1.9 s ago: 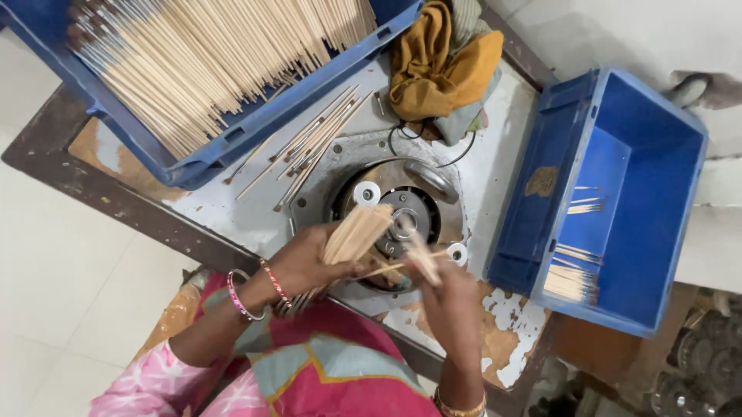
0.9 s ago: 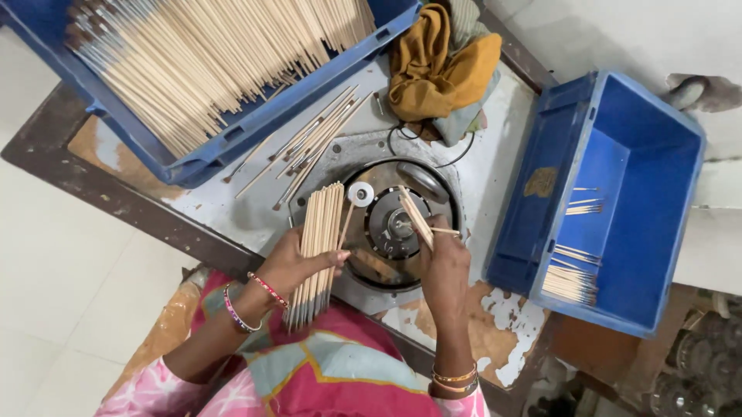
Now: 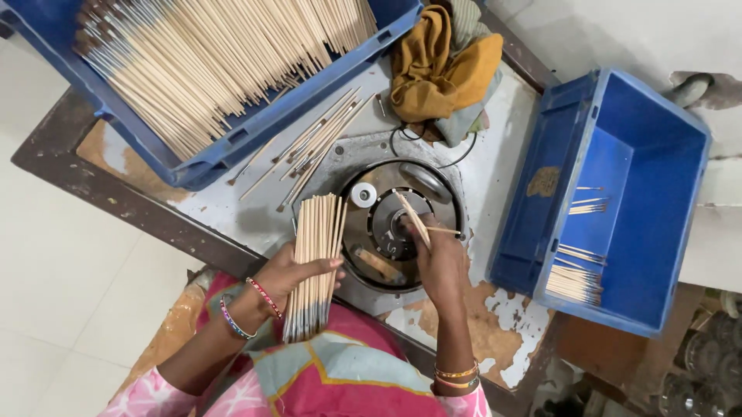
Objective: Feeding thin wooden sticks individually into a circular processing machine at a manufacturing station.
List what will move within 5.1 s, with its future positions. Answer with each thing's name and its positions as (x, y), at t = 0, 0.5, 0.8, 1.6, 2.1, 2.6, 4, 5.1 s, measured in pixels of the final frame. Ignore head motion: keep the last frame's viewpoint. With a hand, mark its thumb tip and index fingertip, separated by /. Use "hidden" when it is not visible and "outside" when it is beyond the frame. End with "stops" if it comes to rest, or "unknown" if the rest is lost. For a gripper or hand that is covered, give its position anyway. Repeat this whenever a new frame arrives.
large bundle of wooden brush sticks: (313, 262) (327, 266) (318, 258) (332, 255) (317, 262) (337, 240) (354, 248) (319, 266)
small bunch of wooden brush sticks: (414, 220) (418, 218) (441, 226) (447, 243) (412, 219) (497, 253) (414, 268) (412, 223)
left hand: (334, 263)/(336, 251) (351, 256)/(354, 253) (342, 265)/(343, 252) (354, 276)/(353, 257) (335, 259)/(341, 247) (360, 241)/(359, 223) (365, 276)/(367, 229) (337, 267)/(341, 256)
right hand: (417, 235)/(418, 225) (433, 238)/(431, 226) (421, 240)/(417, 228) (420, 240)/(416, 233) (426, 240)/(431, 220) (423, 256)/(422, 242) (392, 282)/(391, 272) (419, 236)/(427, 226)

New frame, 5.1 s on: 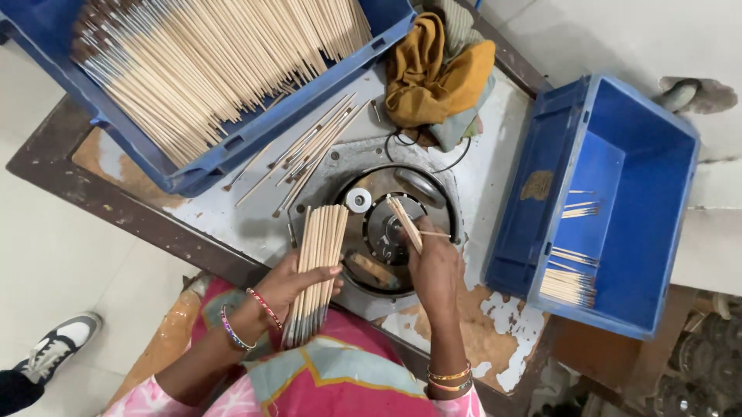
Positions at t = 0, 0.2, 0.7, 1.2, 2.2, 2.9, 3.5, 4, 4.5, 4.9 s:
large bundle of wooden brush sticks: (317, 269) (325, 261) (311, 262) (332, 240) (314, 262) (310, 257) (328, 248) (348, 252) (310, 269) (325, 237)
small bunch of wooden brush sticks: (407, 225) (446, 250) (410, 225) (505, 269) (408, 228) (406, 222) (415, 229) (383, 272) (407, 230) (450, 237)
left hand: (334, 269)/(338, 259) (349, 276)/(346, 256) (336, 260)/(332, 243) (356, 252)/(351, 232) (329, 264)/(332, 257) (336, 262)/(338, 248) (350, 258)/(352, 249) (359, 283)/(361, 248) (330, 269)/(331, 257) (351, 253)/(348, 233)
right hand: (414, 237)/(422, 228) (411, 242)/(409, 234) (419, 243)/(421, 227) (438, 267)/(436, 252) (413, 241)/(417, 232) (413, 240)/(415, 229) (438, 242)/(445, 225) (387, 281)/(392, 256) (411, 244)/(412, 229) (432, 254)/(435, 247)

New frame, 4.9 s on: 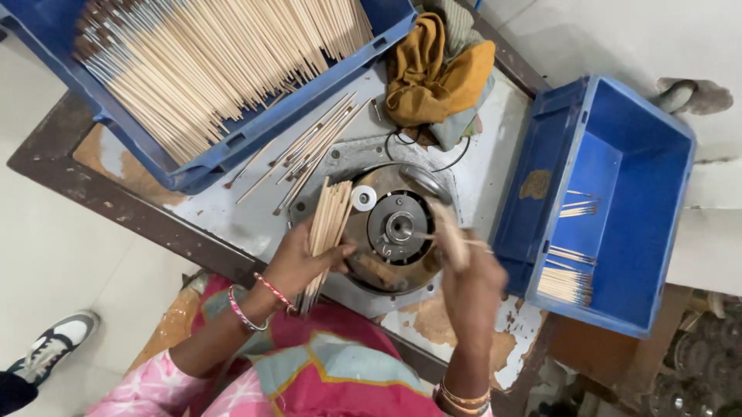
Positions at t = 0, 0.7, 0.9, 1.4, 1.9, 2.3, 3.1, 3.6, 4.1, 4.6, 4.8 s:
large bundle of wooden brush sticks: (326, 237) (339, 235) (321, 256) (353, 254) (315, 264) (329, 247) (319, 240) (307, 245) (327, 234) (330, 248) (333, 240)
small bunch of wooden brush sticks: (450, 237) (476, 264) (408, 233) (414, 275) (414, 232) (505, 281) (503, 252) (400, 227) (491, 260) (446, 263) (462, 271)
left hand: (352, 253)/(349, 234) (354, 256)/(357, 222) (342, 254)/(340, 228) (358, 285)/(363, 242) (336, 274)/(337, 264) (350, 263)/(348, 250) (338, 248)/(332, 236) (324, 254)/(331, 246) (342, 251)/(341, 227) (350, 279)/(349, 267) (350, 260)/(347, 227)
right hand: (432, 254)/(435, 247) (409, 270)/(421, 256) (419, 250)/(422, 223) (383, 286)/(392, 276) (405, 245)/(411, 232) (459, 265)/(465, 258) (462, 258)/(459, 254) (409, 239)/(416, 225) (460, 251)/(460, 248) (422, 246)/(425, 235) (407, 276)/(410, 258)

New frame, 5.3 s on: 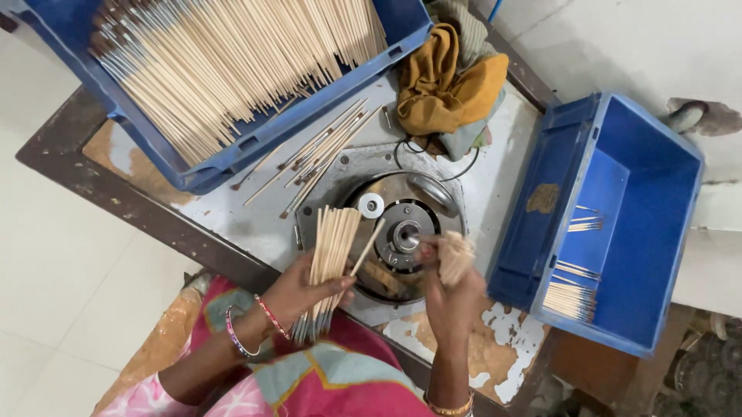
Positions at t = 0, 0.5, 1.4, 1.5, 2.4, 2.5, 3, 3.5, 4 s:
large bundle of wooden brush sticks: (328, 266) (322, 261) (319, 267) (333, 257) (361, 257) (343, 238) (319, 268) (308, 270) (254, 54)
small bunch of wooden brush sticks: (454, 257) (420, 237) (419, 236) (460, 263) (412, 275) (498, 273) (491, 280) (533, 331) (566, 292)
left hand: (347, 281)/(347, 266) (338, 262)/(338, 250) (343, 275)/(339, 267) (353, 277)/(350, 263) (365, 289)/(376, 260) (357, 258)/(359, 235) (341, 258)/(344, 258) (337, 256)/(335, 254) (229, 58)/outside
right hand: (418, 247)/(425, 247) (426, 252)/(430, 237) (415, 248)/(424, 241) (423, 255)/(424, 242) (387, 282)/(396, 272) (432, 265)/(434, 258) (455, 264)/(456, 256) (500, 305)/(504, 307) (547, 276)/(556, 257)

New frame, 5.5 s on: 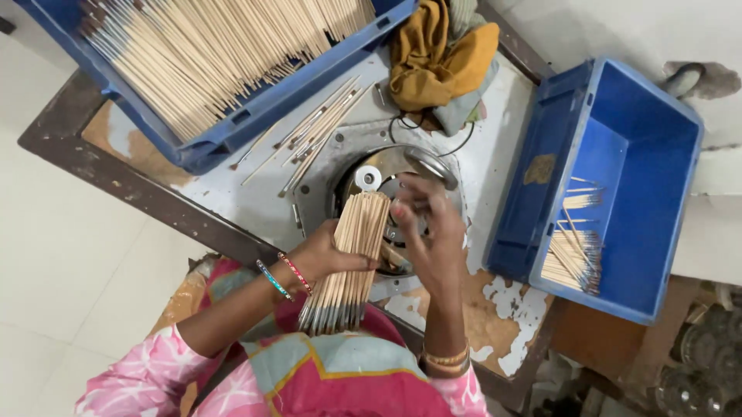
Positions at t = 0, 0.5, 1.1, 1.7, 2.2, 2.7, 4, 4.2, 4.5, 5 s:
large bundle of wooden brush sticks: (350, 257) (309, 244) (336, 236) (320, 250) (321, 250) (357, 225) (336, 233) (337, 236) (312, 250) (335, 239)
small bunch of wooden brush sticks: hidden (511, 258) (438, 229) (434, 211) (424, 212) (416, 243) (431, 235) (500, 242) (418, 208) (452, 213)
left hand: (372, 266)/(378, 243) (325, 214)/(328, 208) (360, 256)/(359, 226) (345, 248)/(343, 232) (348, 234)/(347, 227) (365, 253)/(370, 216) (361, 246)/(359, 217) (365, 236)/(361, 220) (335, 240)/(335, 229) (364, 236)/(355, 219)
right hand: (393, 204)/(383, 189) (543, 262)/(520, 253) (419, 233)/(417, 220) (421, 212)/(414, 208) (429, 223)/(430, 214) (408, 248)/(410, 237) (417, 239)/(414, 237) (473, 237)/(462, 233) (421, 221)/(419, 210) (454, 234)/(458, 215)

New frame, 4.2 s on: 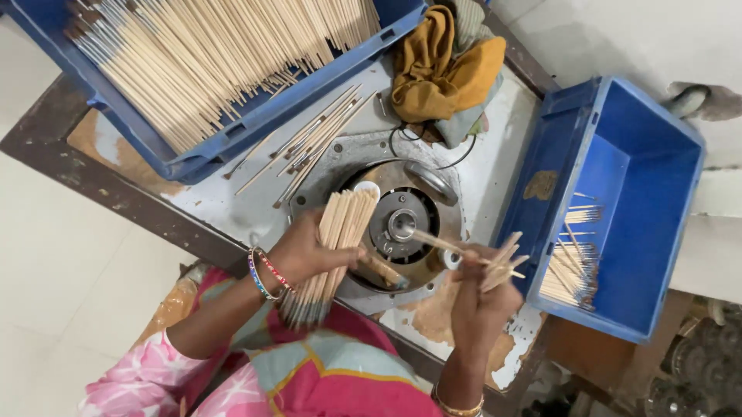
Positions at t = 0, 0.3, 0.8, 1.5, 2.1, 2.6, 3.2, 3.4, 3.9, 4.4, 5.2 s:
large bundle of wooden brush sticks: (332, 253) (306, 265) (329, 254) (335, 255) (364, 246) (310, 265) (307, 266) (315, 265) (309, 266) (339, 254) (333, 261)
small bunch of wooden brush sticks: (500, 264) (416, 223) (451, 229) (478, 248) (388, 261) (421, 228) (414, 219) (445, 234) (415, 223) (470, 261) (454, 231)
left hand: (361, 254)/(357, 235) (330, 257)/(330, 243) (360, 252)/(351, 233) (366, 259)/(357, 242) (372, 277)/(380, 243) (338, 264)/(335, 251) (332, 257)/(334, 240) (342, 270)/(342, 246) (337, 254)/(338, 244) (366, 266)/(359, 246) (366, 260)/(358, 244)
right hand: (471, 258)/(461, 253) (419, 237)/(417, 225) (452, 250)/(456, 232) (462, 248)/(464, 239) (396, 279)/(402, 269) (417, 233)/(418, 224) (418, 236)/(422, 228) (420, 234)/(416, 228) (421, 240)/(424, 227) (443, 258)/(439, 251) (452, 251)/(454, 232)

